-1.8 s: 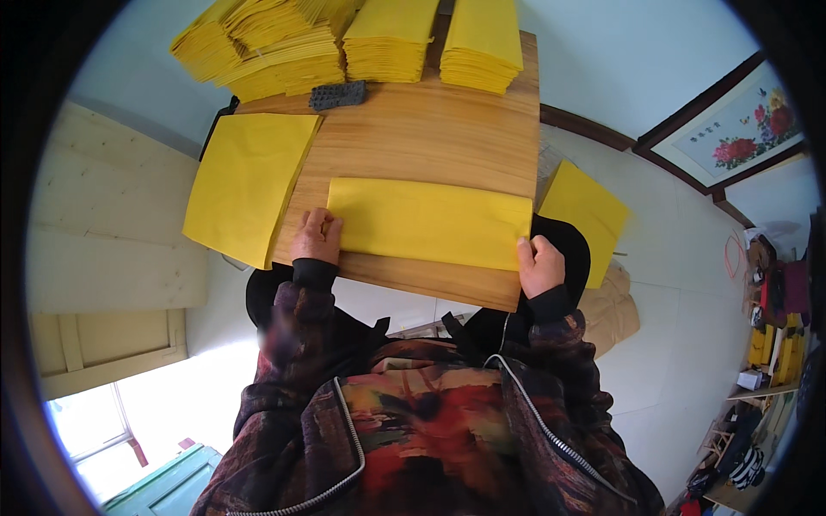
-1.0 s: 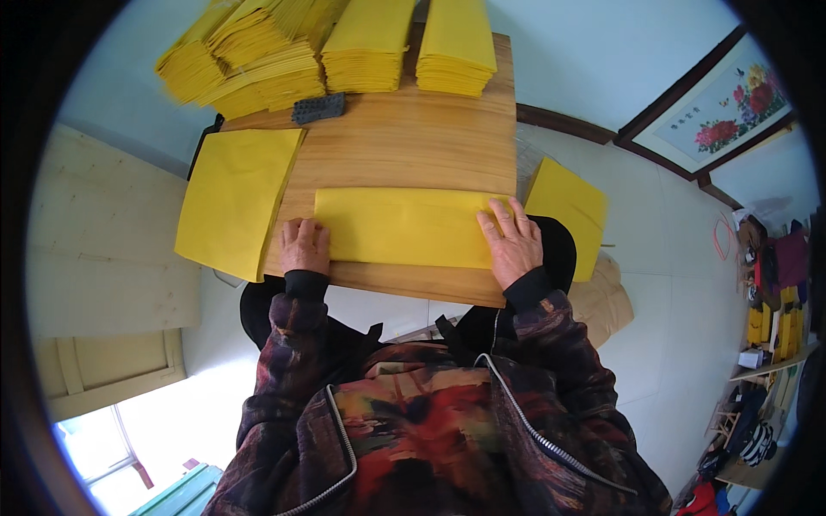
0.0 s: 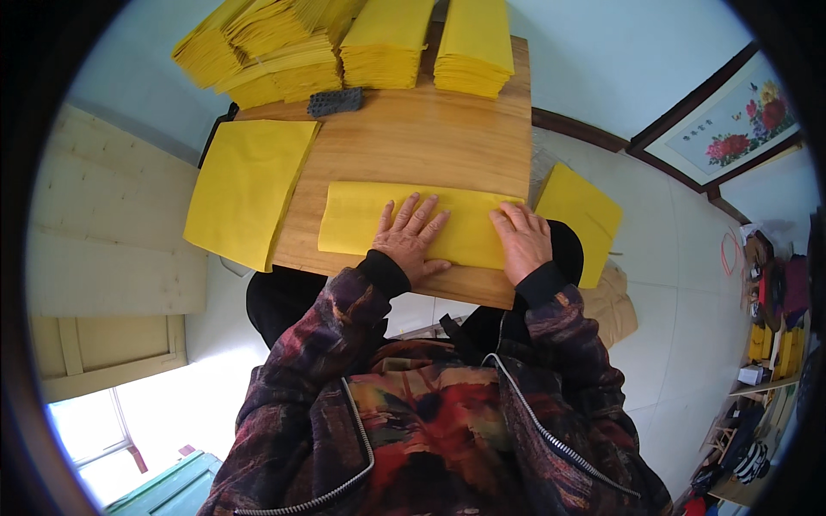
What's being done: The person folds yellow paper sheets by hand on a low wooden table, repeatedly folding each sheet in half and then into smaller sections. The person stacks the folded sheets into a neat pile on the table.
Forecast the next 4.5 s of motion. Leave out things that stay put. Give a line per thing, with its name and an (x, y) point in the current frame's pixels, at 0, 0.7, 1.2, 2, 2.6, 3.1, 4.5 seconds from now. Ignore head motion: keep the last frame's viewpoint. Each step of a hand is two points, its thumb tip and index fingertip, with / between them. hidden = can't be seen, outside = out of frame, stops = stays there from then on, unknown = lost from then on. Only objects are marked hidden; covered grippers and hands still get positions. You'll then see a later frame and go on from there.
left hand: (445, 263)/(444, 212) (439, 260)/(434, 202) (428, 258)/(426, 200) (424, 264)/(419, 203) (425, 262)/(417, 204) (425, 263)/(421, 206) (452, 255)/(450, 207)
right hand: (509, 239)/(496, 213) (528, 233)/(515, 201) (534, 236)/(532, 213) (523, 294)/(522, 291) (482, 350)/(475, 344) (512, 310)/(507, 302) (500, 241)/(516, 199)

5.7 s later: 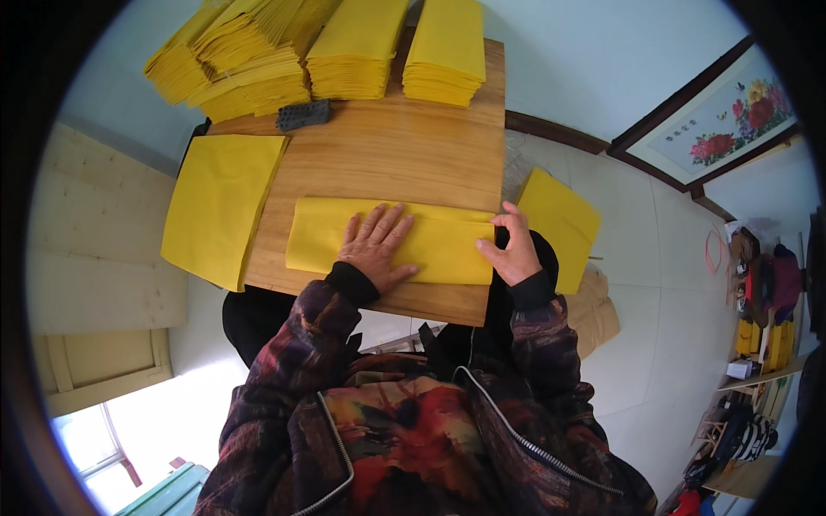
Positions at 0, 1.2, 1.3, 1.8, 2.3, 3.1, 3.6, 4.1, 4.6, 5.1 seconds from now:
right hand: (479, 242)/(494, 226) (481, 243)/(493, 250) (482, 243)/(493, 250) (480, 252)/(487, 237) (419, 258)/(433, 218) (346, 255)/(357, 214) (452, 251)/(483, 209) (351, 256)/(366, 209) (443, 249)/(461, 206) (448, 242)/(473, 201)

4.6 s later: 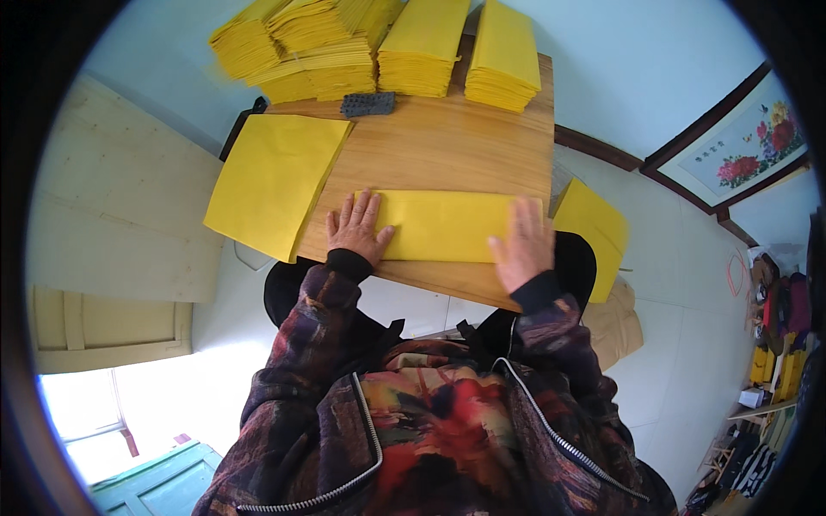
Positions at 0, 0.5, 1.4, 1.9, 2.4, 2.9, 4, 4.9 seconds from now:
folded yellow paper: (447, 226) (445, 225) (449, 240) (461, 243) (458, 243) (411, 243) (512, 37) (502, 46)
right hand: (494, 241)/(514, 202) (497, 237)/(522, 201) (443, 315)/(437, 298) (455, 299)/(447, 289) (443, 315)/(434, 291) (496, 241)/(489, 197) (523, 88)/(515, 86) (511, 66)/(503, 65)

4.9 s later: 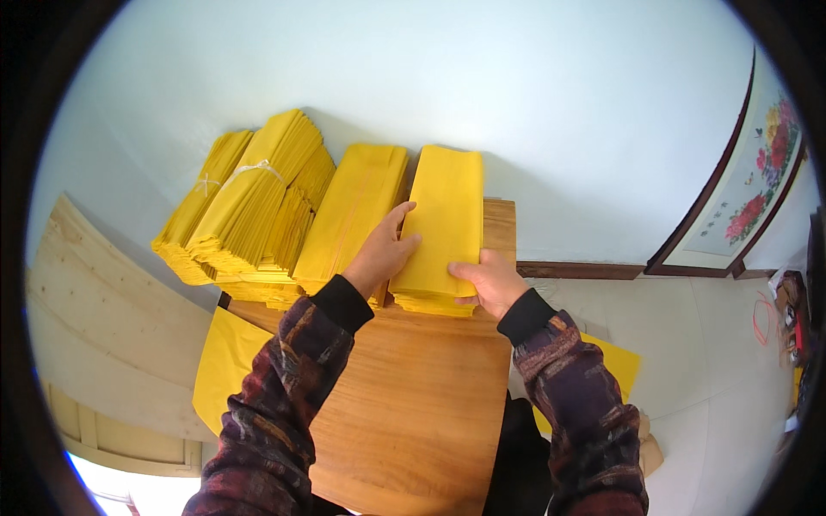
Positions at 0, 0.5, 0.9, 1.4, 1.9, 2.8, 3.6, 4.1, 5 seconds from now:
left hand: (417, 240)/(414, 209) (422, 244)/(418, 222) (466, 202)/(451, 175) (460, 213)/(445, 187) (465, 200)/(447, 171) (460, 222)/(444, 193) (367, 349)/(369, 314) (351, 423)/(345, 390) (446, 297)/(422, 259)
right hand: (446, 262)/(441, 255) (468, 251)/(480, 249) (463, 257)/(481, 256) (471, 263)/(477, 256) (492, 308)/(494, 299) (472, 255)/(478, 237) (503, 250)/(486, 243) (523, 252)/(527, 250) (486, 206)/(472, 212)

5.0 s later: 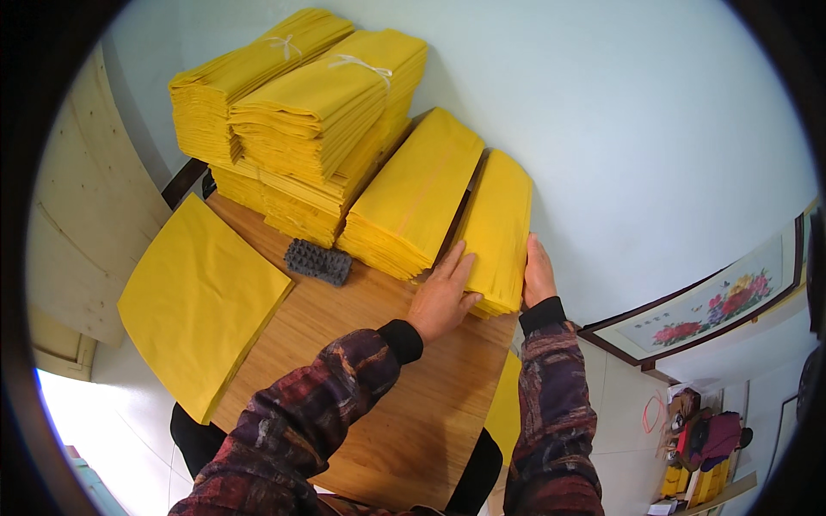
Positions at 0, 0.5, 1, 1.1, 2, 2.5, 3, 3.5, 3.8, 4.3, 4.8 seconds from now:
left hand: (476, 296)/(470, 253) (480, 300)/(472, 252) (487, 304)/(492, 260) (500, 299)/(503, 255) (509, 245)/(499, 216) (513, 254)/(515, 220) (297, 446)/(299, 430) (311, 471)/(315, 459) (316, 471)/(321, 458) (323, 472)/(326, 457) (322, 473)/(327, 456)
right hand: (534, 235)/(514, 231) (522, 231)/(513, 227) (524, 231)/(520, 227) (526, 233)/(518, 228) (520, 245)/(520, 235) (530, 256)/(523, 243) (524, 361)/(511, 346) (455, 403)/(449, 395) (452, 404)/(448, 397) stops

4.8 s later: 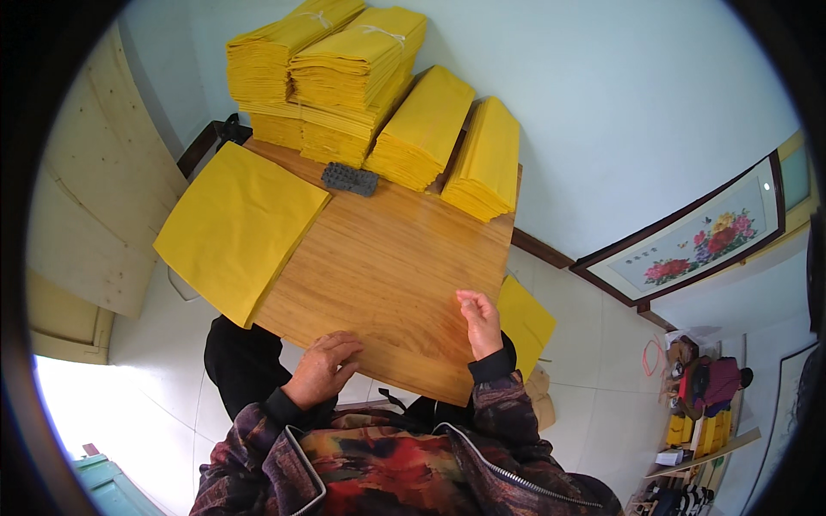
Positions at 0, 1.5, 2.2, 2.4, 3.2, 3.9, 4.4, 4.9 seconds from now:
left hand: (355, 368)/(360, 348) (322, 333)/(319, 330) (319, 332)/(314, 329) (240, 321)/(236, 318) (220, 287)/(202, 275) (219, 290)/(223, 278) (222, 304)/(210, 278) (220, 290)/(212, 279)
right hand: (464, 301)/(459, 295) (370, 195)/(371, 190) (280, 287)/(275, 272) (294, 284)/(285, 262) (300, 284)/(286, 266) (299, 276)/(291, 269) (282, 258)/(284, 255) (276, 251)/(277, 247)

